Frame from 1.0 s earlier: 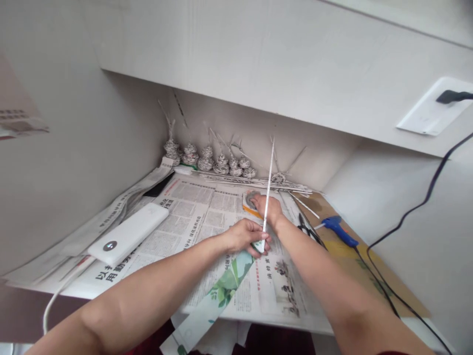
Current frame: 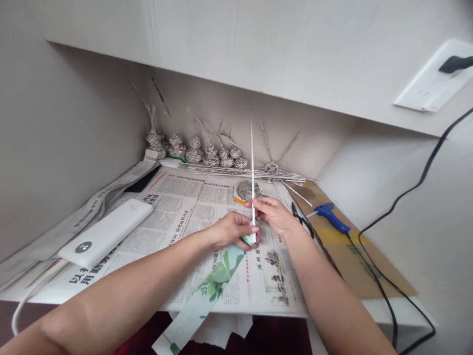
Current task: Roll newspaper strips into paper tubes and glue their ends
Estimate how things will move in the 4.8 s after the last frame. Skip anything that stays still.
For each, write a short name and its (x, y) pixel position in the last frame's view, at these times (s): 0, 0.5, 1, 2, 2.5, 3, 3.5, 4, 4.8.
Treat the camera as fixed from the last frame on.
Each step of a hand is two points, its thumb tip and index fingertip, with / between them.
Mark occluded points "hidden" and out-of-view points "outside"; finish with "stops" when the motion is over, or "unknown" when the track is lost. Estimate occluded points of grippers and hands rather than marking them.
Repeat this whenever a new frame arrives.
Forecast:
rolled newspaper strip tube: (253, 185) (258, 185) (254, 182) (258, 181) (261, 180) (260, 183) (260, 185) (263, 181) (264, 184)

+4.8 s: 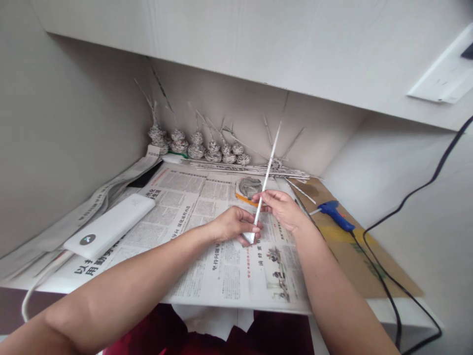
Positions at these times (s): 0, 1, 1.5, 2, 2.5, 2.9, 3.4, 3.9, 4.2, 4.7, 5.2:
rolled newspaper strip tube: (266, 180) (267, 179) (281, 170) (318, 168) (291, 203) (270, 206) (267, 229) (253, 257) (252, 268) (249, 270) (250, 265)
left hand: (263, 231)/(262, 229) (262, 230)/(262, 227) (256, 220)/(255, 215) (230, 195)/(227, 191) (200, 164)/(200, 166) (183, 164)/(184, 164) (179, 163)/(182, 166) (180, 164)/(184, 165) stops
right hand: (261, 195)/(256, 198) (260, 195)/(258, 199) (262, 191)/(262, 196) (268, 186)/(262, 185) (257, 187)/(246, 185) (239, 237)/(232, 225) (284, 247)/(279, 238) (270, 283)/(268, 286) (271, 291)/(264, 311) (273, 299)/(271, 326) (281, 305)/(275, 324)

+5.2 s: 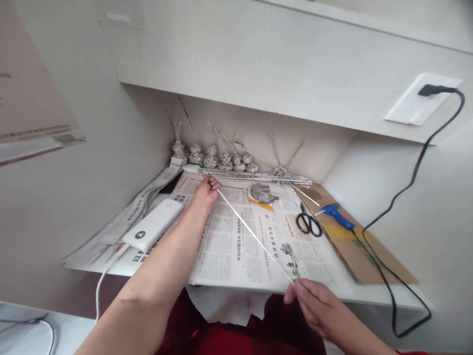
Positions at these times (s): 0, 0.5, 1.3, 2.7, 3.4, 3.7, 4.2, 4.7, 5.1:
rolled newspaper strip tube: (269, 253) (270, 251) (268, 261) (272, 250) (266, 253) (268, 250) (270, 248) (271, 249) (275, 242)
left hand: (205, 173)/(210, 175) (204, 174)/(209, 175) (205, 173)/(208, 175) (208, 174)/(213, 176) (215, 175)/(218, 178) (218, 175)/(222, 179) (226, 175)/(228, 179) stops
right hand: (296, 282)/(293, 298) (300, 290)/(300, 309) (295, 289)/(295, 311) (283, 265)/(286, 280) (273, 254)/(274, 270) (268, 255)/(271, 266) (275, 248)/(276, 265) (274, 249)/(276, 266) (271, 245)/(276, 254)

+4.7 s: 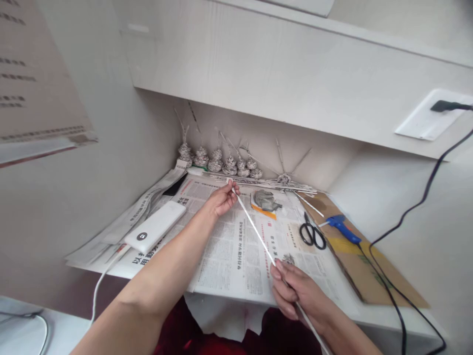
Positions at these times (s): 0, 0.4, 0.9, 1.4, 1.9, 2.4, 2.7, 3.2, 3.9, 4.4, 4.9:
rolled newspaper strip tube: (273, 260) (277, 253) (275, 255) (276, 260) (274, 257) (274, 261) (278, 261) (279, 261) (275, 264) (277, 262) (273, 250)
left hand: (232, 181)/(235, 184) (233, 182)/(235, 185) (236, 185)/(239, 188) (239, 188)/(242, 189) (240, 188)/(243, 190) (240, 188)/(244, 190) (240, 186)/(243, 189) (235, 183)/(239, 188) (238, 186)/(242, 189) (240, 188)/(245, 191) (236, 187)/(241, 189)
right hand: (276, 260)/(278, 278) (273, 255)/(277, 266) (270, 249)/(270, 260) (266, 243)/(267, 255) (264, 238)/(265, 249) (265, 238)/(265, 251) (269, 236)/(269, 253) (273, 250)/(274, 265) (267, 241)/(263, 256) (260, 226)/(261, 239) (252, 211)/(253, 222)

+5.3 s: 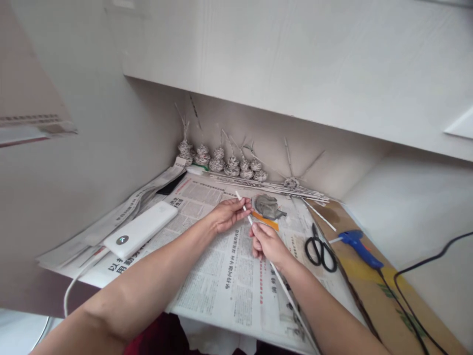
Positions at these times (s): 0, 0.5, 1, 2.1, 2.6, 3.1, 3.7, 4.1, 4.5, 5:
rolled newspaper strip tube: (275, 270) (273, 271) (271, 273) (279, 276) (273, 275) (272, 273) (274, 277) (273, 278) (281, 296) (281, 298)
left hand: (244, 201)/(248, 200) (247, 202)/(251, 204) (242, 197)/(246, 198) (249, 205)/(252, 205) (245, 202)/(249, 202) (246, 203)/(250, 201) (249, 208)/(253, 206) (250, 210)/(254, 206) (266, 227)/(267, 225) (264, 226)/(263, 223)
right hand: (253, 222)/(252, 234) (251, 227)/(250, 236) (252, 224)/(250, 239) (253, 224)/(253, 236) (251, 226)/(250, 237) (257, 220)/(249, 231) (252, 223)/(247, 234) (253, 222)/(250, 231) (261, 219)/(263, 221) (264, 216)/(267, 223)

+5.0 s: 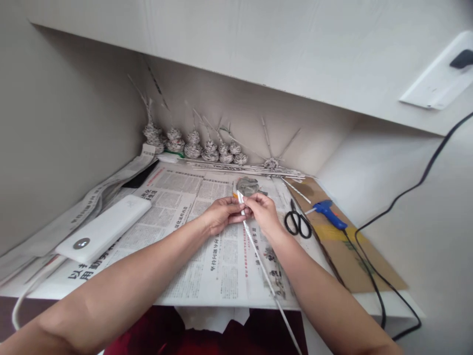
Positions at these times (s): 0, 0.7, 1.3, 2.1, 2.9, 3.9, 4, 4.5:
rolled newspaper strip tube: (264, 268) (262, 270) (261, 272) (261, 278) (262, 277) (260, 274) (260, 274) (262, 278)
blue hot glue gun: (327, 211) (325, 210) (309, 214) (263, 226) (264, 229) (273, 227) (276, 227) (363, 233)
right hand: (244, 197)/(248, 204) (325, 222)/(330, 211) unknown

